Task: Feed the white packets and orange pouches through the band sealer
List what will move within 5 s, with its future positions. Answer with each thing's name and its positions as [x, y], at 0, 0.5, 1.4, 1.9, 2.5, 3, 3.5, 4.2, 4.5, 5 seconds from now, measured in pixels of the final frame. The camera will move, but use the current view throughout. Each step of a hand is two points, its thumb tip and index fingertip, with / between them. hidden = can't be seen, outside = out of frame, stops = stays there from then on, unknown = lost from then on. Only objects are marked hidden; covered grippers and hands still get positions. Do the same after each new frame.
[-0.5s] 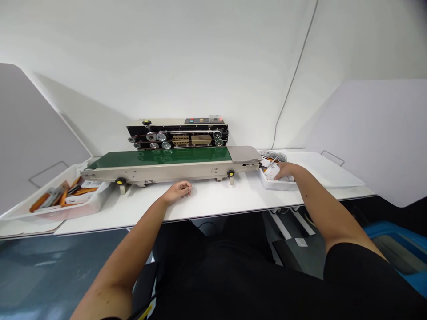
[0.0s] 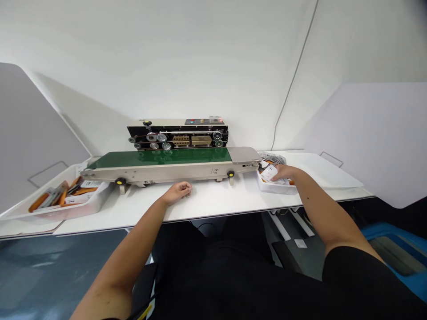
bunch of white and orange packets: [270, 172] [278, 166] [259, 156] [191, 190] [193, 194] [193, 189] stops
white packet: hidden hidden hidden hidden hidden [198, 193] [196, 191] [197, 190] [230, 140] [214, 143]
left hand: [193, 189]/[191, 191] [193, 189]/[191, 191] [193, 189]/[191, 191] [185, 188]/[195, 182] [196, 197]/[199, 188] [191, 191]/[196, 186] [194, 191]/[192, 193] [190, 189]/[188, 187] [194, 195]/[194, 190] [192, 194]/[193, 190]
right hand: [272, 182]/[268, 173] [278, 169]/[279, 162] [261, 160]/[267, 154] [199, 193]/[194, 192] [199, 206]/[192, 200] [203, 188]/[201, 188] [197, 194]/[197, 189] [206, 185]/[207, 185] [232, 145]/[233, 143] [220, 145]/[220, 142]

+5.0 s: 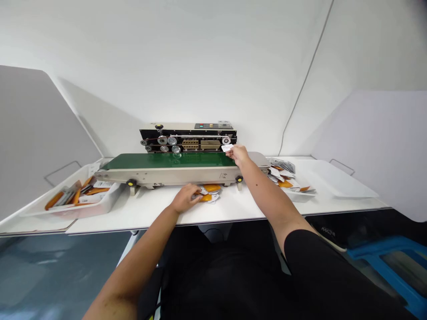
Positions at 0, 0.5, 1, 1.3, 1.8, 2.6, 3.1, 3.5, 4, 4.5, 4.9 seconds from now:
white packet: [228, 148] [227, 147] [211, 148] [211, 148] [211, 148] [211, 148] [211, 148] [211, 148] [211, 148] hidden hidden
white packet: hidden hidden hidden hidden [201, 192] [206, 191] [207, 202] [206, 205] [251, 140] [229, 147] [200, 149]
right hand: [230, 149]/[230, 146] [229, 147]/[230, 147] [204, 203]/[200, 192] [205, 204]/[201, 195] [206, 203]/[202, 194] [213, 192]/[211, 190] [208, 196]/[205, 195] [209, 199]/[207, 198] [252, 143]/[250, 140] [232, 149]/[232, 148] [230, 149]/[231, 149]

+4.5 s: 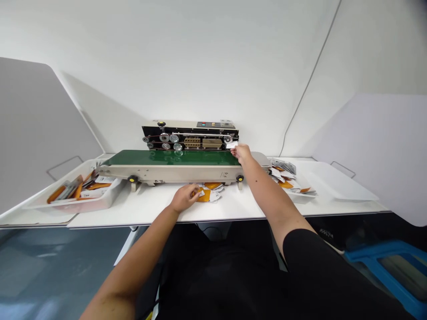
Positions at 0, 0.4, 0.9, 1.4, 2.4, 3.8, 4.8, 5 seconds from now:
white packet: [232, 145] [204, 145] [204, 145] [204, 145] [204, 145] hidden hidden hidden
left hand: [200, 193]/[199, 192] [199, 193]/[199, 192] [203, 202]/[207, 189] [195, 199]/[200, 190] [194, 191]/[192, 191] [196, 194]/[194, 192] [198, 197]/[194, 192] [196, 194]/[193, 188]
right hand: [233, 149]/[233, 147] [232, 148]/[232, 148] [204, 201]/[202, 191] [205, 201]/[202, 194] [210, 192]/[206, 187] [205, 198]/[203, 192] [206, 197]/[206, 194] [209, 195]/[208, 192]

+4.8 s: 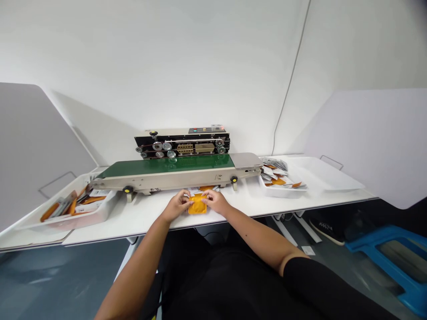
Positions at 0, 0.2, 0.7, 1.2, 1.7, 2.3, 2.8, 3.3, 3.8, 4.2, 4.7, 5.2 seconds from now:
orange pouch: [197, 205] [199, 204] [209, 172] [216, 150] [144, 158] [144, 158] [144, 158] [144, 158] [144, 158] [144, 158] hidden hidden
white packet: hidden hidden [191, 196] [191, 196] [191, 196] [192, 196] [192, 197] [191, 194] [191, 196] [191, 196] [192, 193] [207, 166]
left hand: [194, 202]/[190, 197] [192, 199]/[189, 193] [190, 197]/[189, 192] [190, 198]/[190, 194] [196, 207]/[200, 200] [191, 204]/[195, 197] [190, 198]/[194, 194] [187, 195]/[187, 194] [188, 195]/[187, 195] [187, 194]/[187, 194] [188, 196]/[190, 194] [188, 197]/[191, 191]

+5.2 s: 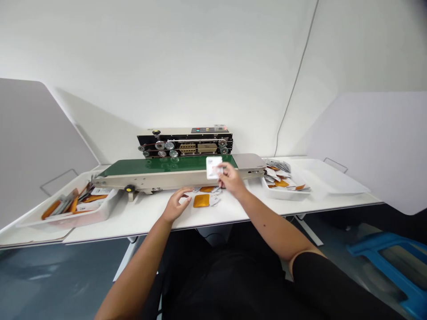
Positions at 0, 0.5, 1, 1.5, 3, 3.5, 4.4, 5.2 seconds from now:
white packet: [214, 167] [237, 141] [223, 150] [154, 154] [154, 154] [154, 154] hidden hidden
orange pouch: [202, 201] [202, 201] [202, 201] [202, 201] [202, 201] [201, 207] [203, 210] [205, 197]
left hand: [190, 197]/[193, 191] [191, 197]/[194, 193] [192, 198]/[192, 202] [196, 200]/[197, 198] [195, 201]/[193, 196] [197, 203]/[196, 198] [198, 205]/[197, 201] [192, 197]/[190, 194]
right hand: [218, 174]/[217, 167] [239, 145]/[243, 140] [226, 150]/[226, 150] [206, 183]/[200, 181] [204, 198]/[199, 194] [203, 200]/[200, 197] [202, 201]/[201, 200] [206, 191]/[205, 189]

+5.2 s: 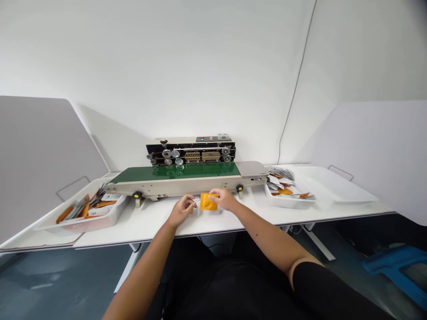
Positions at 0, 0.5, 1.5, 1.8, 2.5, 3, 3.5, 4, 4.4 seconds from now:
orange pouch: [208, 202] [238, 156] [205, 160] [205, 160] [205, 160] [205, 160] [205, 160] [205, 160] hidden
white packet: hidden hidden hidden [201, 207] [200, 203] [202, 205] [203, 201] [202, 197] [225, 158]
left hand: [196, 203]/[194, 200] [196, 204]/[195, 201] [202, 213]/[204, 201] [204, 212]/[205, 201] [196, 201]/[198, 200] [197, 203]/[200, 198] [197, 201]/[195, 199] [199, 204]/[196, 204] [198, 205]/[198, 204]
right hand: [209, 197]/[209, 195] [240, 159]/[241, 157] [201, 210]/[197, 201] [204, 211]/[204, 202] [204, 209]/[203, 197] [208, 202]/[204, 200] [210, 198]/[210, 195] [206, 200]/[205, 200] [230, 163]/[229, 162]

